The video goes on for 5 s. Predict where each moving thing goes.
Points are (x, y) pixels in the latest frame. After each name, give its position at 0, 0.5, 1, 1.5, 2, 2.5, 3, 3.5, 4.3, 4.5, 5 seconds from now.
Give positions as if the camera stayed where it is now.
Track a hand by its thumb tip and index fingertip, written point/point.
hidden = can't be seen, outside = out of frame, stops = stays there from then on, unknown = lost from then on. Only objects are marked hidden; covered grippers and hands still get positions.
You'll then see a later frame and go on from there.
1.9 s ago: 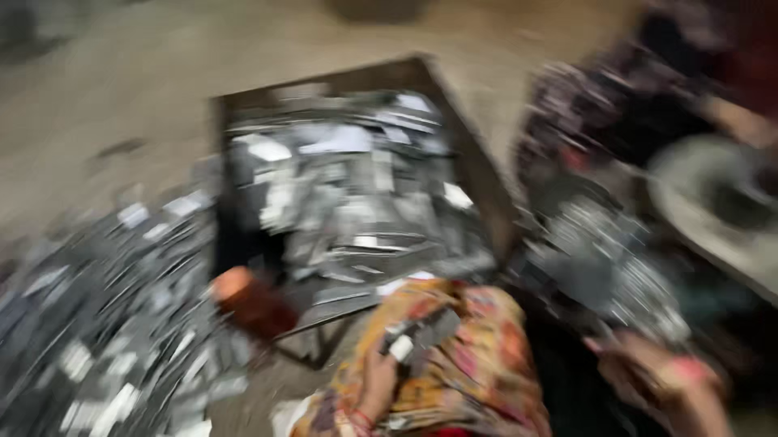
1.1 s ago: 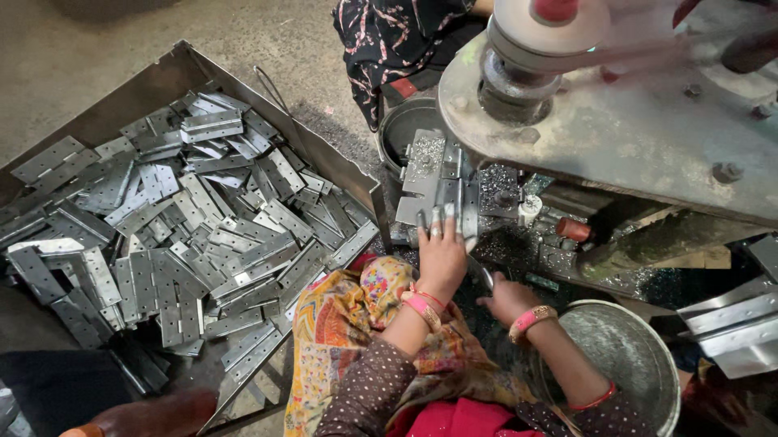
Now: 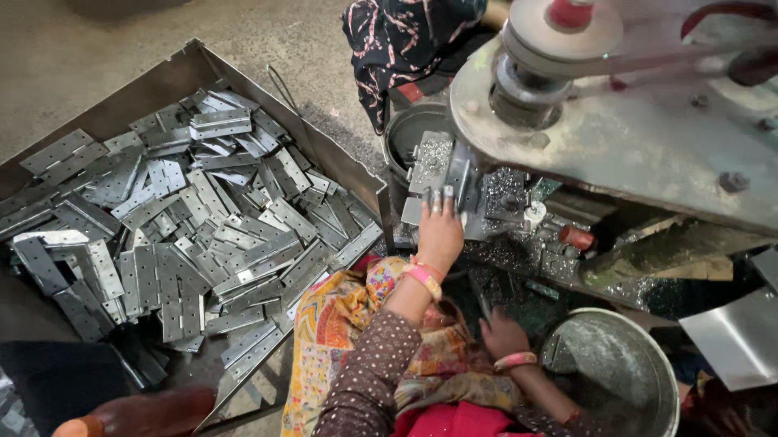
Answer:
steel hinge: (455, 185) (461, 173) (459, 168) (461, 167) (485, 227) (463, 198) (460, 196) (460, 186) (465, 169) stops
metal machine lever handle: (483, 301) (485, 294) (488, 284) (489, 283) (491, 275) (491, 273) (492, 278) (485, 279) (488, 286) (485, 290) (487, 296)
left hand: (462, 217)/(452, 203) (469, 212)/(463, 209) (469, 201)/(462, 201) (471, 200)/(464, 197) (477, 247)/(478, 235) (454, 217)/(449, 200) (469, 226)/(460, 217) (461, 223)/(456, 212) (476, 203)/(467, 196) (470, 216)/(464, 207) (473, 196)/(466, 197)
right hand: (483, 317)/(496, 314) (484, 313)/(499, 305) (483, 309)/(502, 300) (487, 303)/(503, 299) (501, 277)/(515, 264) (497, 279)/(511, 264) (491, 289)/(503, 274) (481, 306)/(503, 285) (485, 304)/(501, 296) (484, 314)/(492, 295) (486, 309)/(499, 307)

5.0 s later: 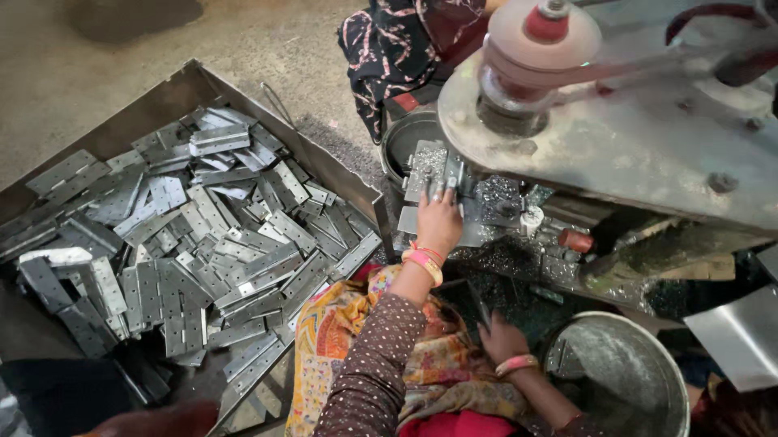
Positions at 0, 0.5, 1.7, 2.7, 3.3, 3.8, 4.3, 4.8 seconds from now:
steel hinge: (451, 176) (391, 239) hidden hidden hidden hidden hidden hidden
steel hinge: hidden hidden (347, 238) (463, 215) (463, 206) (464, 193) (466, 185) (464, 180)
metal machine lever handle: (481, 308) (509, 281) (502, 287) (496, 287) (494, 307) (494, 307) (495, 309) (496, 299)
left hand: (461, 209)/(454, 210) (392, 244)/(390, 235) (347, 252)/(348, 245) (470, 251)/(462, 242) (464, 246)/(456, 239) (469, 227)/(459, 225) (475, 221)/(468, 210) (473, 209)/(464, 210)
right hand: (481, 323)/(494, 320) (508, 296)/(523, 284) (498, 304)/(514, 294) (490, 303)/(508, 294) (489, 326)/(505, 318) (492, 326)/(503, 321) (494, 324)/(506, 307) (493, 321)/(510, 312)

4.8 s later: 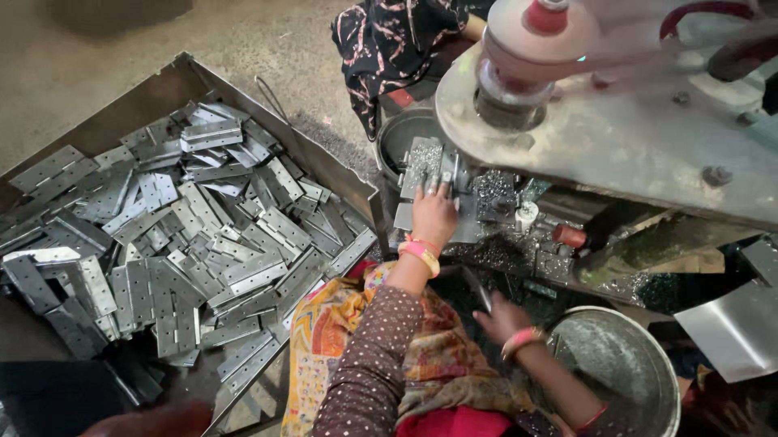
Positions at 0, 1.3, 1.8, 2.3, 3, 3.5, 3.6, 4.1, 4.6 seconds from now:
steel hinge: (447, 175) (426, 203) (443, 207) (445, 216) (449, 206) (449, 200) (449, 192) (449, 184) (452, 178)
left hand: (457, 204)/(447, 205) (446, 235)/(443, 228) (432, 242)/(439, 218) (461, 250)/(462, 236) (454, 239)/(447, 232) (450, 235)/(444, 225) (455, 221)/(447, 217) (454, 230)/(449, 223) (455, 225)/(453, 214)
right hand: (477, 314)/(494, 305) (480, 296)/(493, 278) (481, 296)/(492, 283) (481, 298)/(493, 284) (481, 301)/(493, 287) (478, 314)/(497, 304) (476, 310)/(494, 300) (477, 313)/(496, 299) (477, 317)/(495, 308)

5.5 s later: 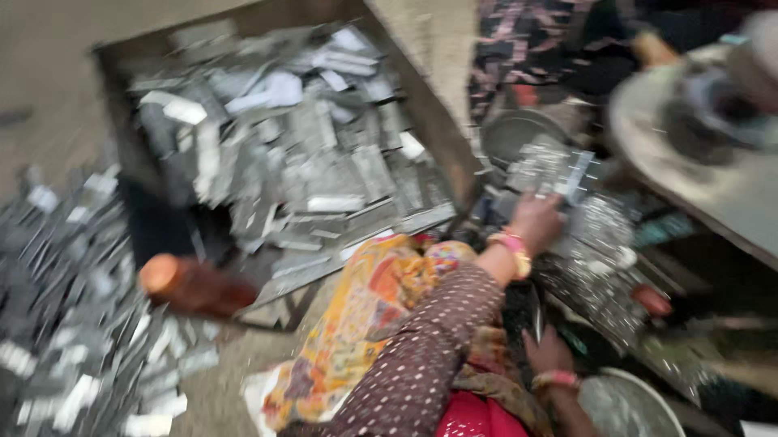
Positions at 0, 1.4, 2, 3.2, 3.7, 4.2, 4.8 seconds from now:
steel hinge: hidden (420, 161) (509, 194) (530, 217) (536, 206) (544, 195) (547, 190)
metal machine lever handle: (537, 320) hidden (521, 305) (518, 311) (510, 320) stops
left hand: (555, 224)/(552, 221) (414, 177)/(410, 163) (516, 223)/(513, 206) (524, 244)/(520, 233) (527, 239)/(523, 231) (541, 233)/(533, 224) (534, 238)/(527, 233)
right hand: (524, 324)/(545, 328) (498, 270)/(503, 245) (507, 320)/(529, 323) (504, 325)/(525, 321) (499, 331)/(515, 330) stops

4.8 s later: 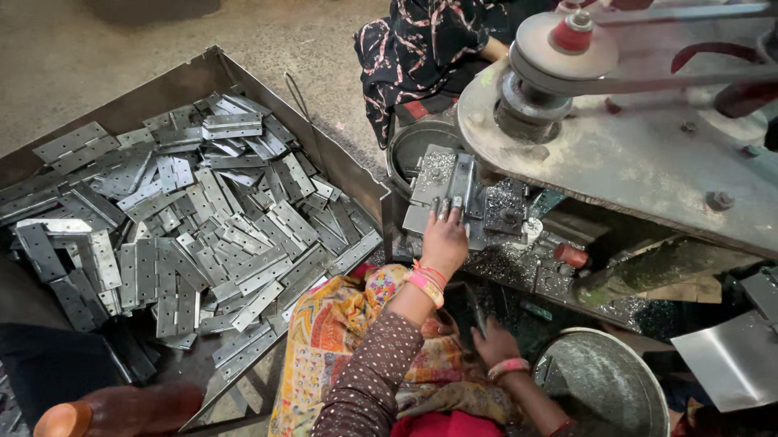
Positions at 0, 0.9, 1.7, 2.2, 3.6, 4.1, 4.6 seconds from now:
steel hinge: (461, 183) (456, 181) (466, 210) (453, 224) (458, 199) stops
metal machine lever handle: (479, 316) (482, 303) (484, 295) (482, 294) (486, 297) (485, 298) (479, 314)
left hand: (466, 230)/(459, 228) (459, 222)/(457, 221) (474, 233)/(475, 223) (453, 255)/(445, 236) (465, 230)/(458, 220) (462, 231)/(455, 225) (462, 234)/(455, 225)
right hand: (473, 328)/(489, 323) (476, 318)/(492, 308) (486, 299)/(500, 284) (484, 300)/(496, 287) (477, 319)/(496, 311) (476, 318)/(495, 309) (473, 328)/(489, 319)

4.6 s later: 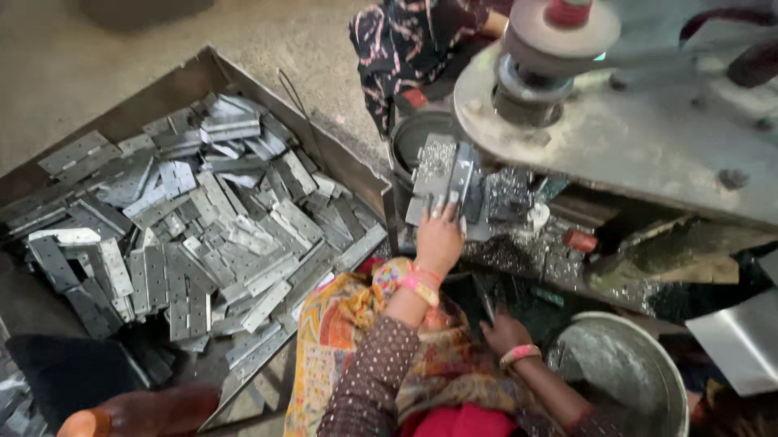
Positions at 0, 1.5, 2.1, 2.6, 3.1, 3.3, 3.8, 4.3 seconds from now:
steel hinge: (459, 186) (389, 232) hidden hidden hidden hidden hidden hidden
steel hinge: (260, 271) (260, 271) (272, 267) (345, 207) (468, 215) (468, 198) stops
metal machine lever handle: (486, 303) (512, 280) (529, 281) (506, 287) (494, 285) (493, 287) (493, 283) (491, 294)
left hand: (464, 225)/(456, 216) (385, 242)/(382, 227) (275, 270)/(273, 257) (333, 224)/(330, 209) (471, 250)/(464, 240) (467, 233)/(460, 225) (470, 237)/(461, 228) (465, 234)/(458, 225)
right hand: (481, 318)/(496, 308) (504, 296)/(519, 289) (520, 298)/(537, 286) (498, 302)/(517, 295) (486, 304)/(507, 296) (487, 308)/(505, 299) (488, 307)/(507, 297) (487, 314)/(505, 299)

